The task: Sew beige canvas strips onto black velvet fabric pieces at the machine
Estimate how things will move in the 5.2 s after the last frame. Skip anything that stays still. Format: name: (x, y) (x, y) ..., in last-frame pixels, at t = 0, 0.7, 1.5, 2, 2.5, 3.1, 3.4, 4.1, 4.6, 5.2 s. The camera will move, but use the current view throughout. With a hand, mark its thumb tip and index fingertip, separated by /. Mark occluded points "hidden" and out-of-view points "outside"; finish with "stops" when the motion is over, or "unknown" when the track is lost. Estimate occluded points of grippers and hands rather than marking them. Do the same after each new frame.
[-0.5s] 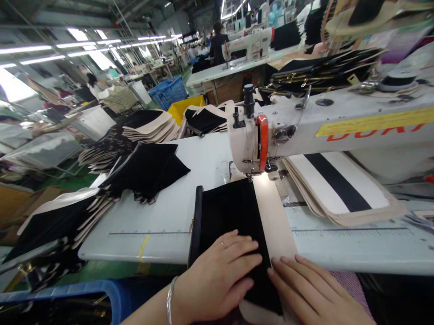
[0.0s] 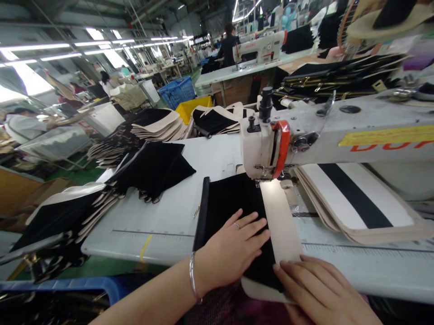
black velvet piece joined to beige canvas: (244, 217) (241, 189) (233, 163) (232, 160) (231, 159) (230, 159) (232, 162) (15, 165) (47, 220) (47, 220)
left hand: (263, 255)/(273, 237) (255, 238)/(265, 234) (250, 193)/(258, 192) (248, 188)/(256, 189) (247, 188)/(256, 188) (246, 187)/(255, 188) (229, 170)/(230, 165) (7, 189)/outside unknown

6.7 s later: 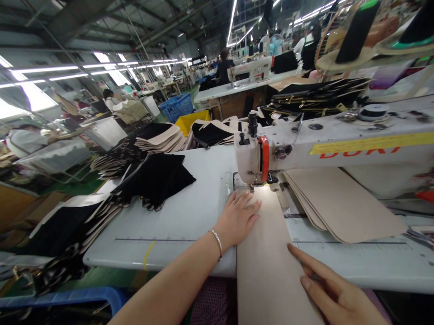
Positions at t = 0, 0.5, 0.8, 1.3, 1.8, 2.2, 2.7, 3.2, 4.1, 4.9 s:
beige canvas panel with black stripe: (271, 262) (270, 260) (268, 258) (269, 244) (269, 252) (270, 260) (279, 262) (282, 257) (283, 257) (277, 242)
black velvet piece with zipper: (157, 177) (157, 177) (157, 177) (161, 175) (187, 181) (232, 229) (231, 265) (238, 257) (238, 256) (232, 241)
left hand: (258, 217)/(263, 204) (256, 213)/(262, 202) (257, 213)/(263, 202) (170, 190)/(171, 181) (191, 205)/(195, 194) (229, 192)/(222, 186) (243, 201)/(244, 203) (248, 196)/(245, 195) (249, 207)/(255, 200) (261, 273)/(271, 250)
right hand: (305, 278)/(293, 250) (303, 275)/(291, 248) (303, 275)/(291, 247) (261, 218)/(256, 202) stops

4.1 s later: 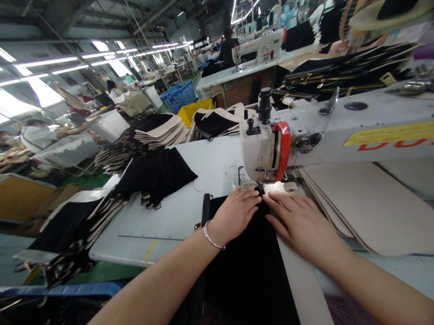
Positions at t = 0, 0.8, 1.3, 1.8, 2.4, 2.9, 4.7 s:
beige canvas panel with black stripe: (297, 266) (290, 247) (285, 221) (281, 202) (276, 190) (277, 188) (72, 198)
black velvet piece with zipper: (244, 262) (238, 245) (236, 216) (233, 192) (232, 170) (229, 162) (51, 232)
left hand: (257, 206)/(264, 199) (271, 285)/(283, 259) (272, 287)/(281, 271) (261, 245)/(272, 243) (254, 205)/(264, 204) (253, 192)/(260, 192) (129, 216)/(118, 200)

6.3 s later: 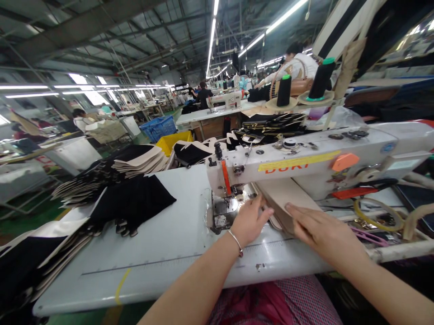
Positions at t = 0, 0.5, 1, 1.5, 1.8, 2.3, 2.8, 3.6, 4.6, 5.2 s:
beige canvas panel: (292, 200) (263, 263) (244, 261) (244, 259) (243, 255) (241, 248) (243, 250) (245, 258) (252, 254) (245, 243)
black velvet piece with zipper: (134, 200) (134, 200) (134, 200) (134, 200) (134, 200) (134, 200) (114, 197) (205, 271) (216, 265) (212, 254)
left hand: (272, 210)/(267, 192) (249, 272)/(243, 238) (233, 226)/(235, 214) (232, 219)/(235, 210) (193, 208)/(199, 201) (127, 220)/(132, 202) (97, 200)/(102, 197) (200, 220)/(203, 219) (228, 218)/(231, 212) (231, 305)/(239, 268)
right hand: (295, 228)/(283, 213) (296, 282)/(292, 246) (259, 254)/(256, 234) (257, 250)/(254, 231) unknown

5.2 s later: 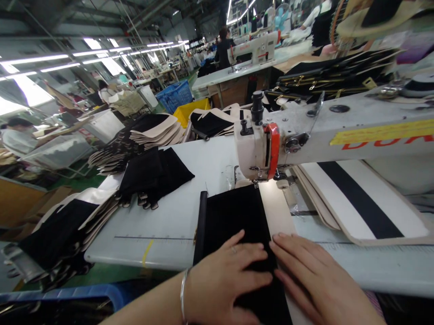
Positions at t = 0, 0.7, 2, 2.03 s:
beige canvas panel: (283, 244) (283, 233) (268, 187) (267, 187)
black velvet piece with zipper: (236, 244) (233, 225) (226, 168) (225, 167)
left hand: (262, 312)/(272, 270) (264, 270)/(272, 245) (248, 198)/(258, 199) (248, 197)/(257, 197)
right hand: (284, 272)/(272, 243) (296, 315)/(281, 280) (266, 219)/(261, 202) (266, 218)/(260, 201)

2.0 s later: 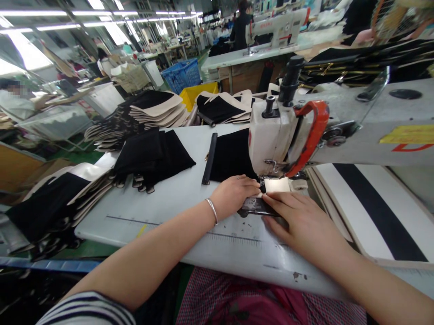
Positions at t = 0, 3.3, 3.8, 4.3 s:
beige canvas panel: (276, 185) (67, 167) stops
black velvet piece with zipper: (231, 158) (44, 200) stops
beige canvas panel with black stripe: (376, 210) (279, 269) (274, 257) (272, 241)
left hand: (252, 193)/(261, 194) (262, 221)/(273, 206) (255, 210)/(267, 198) (155, 163)/(153, 158)

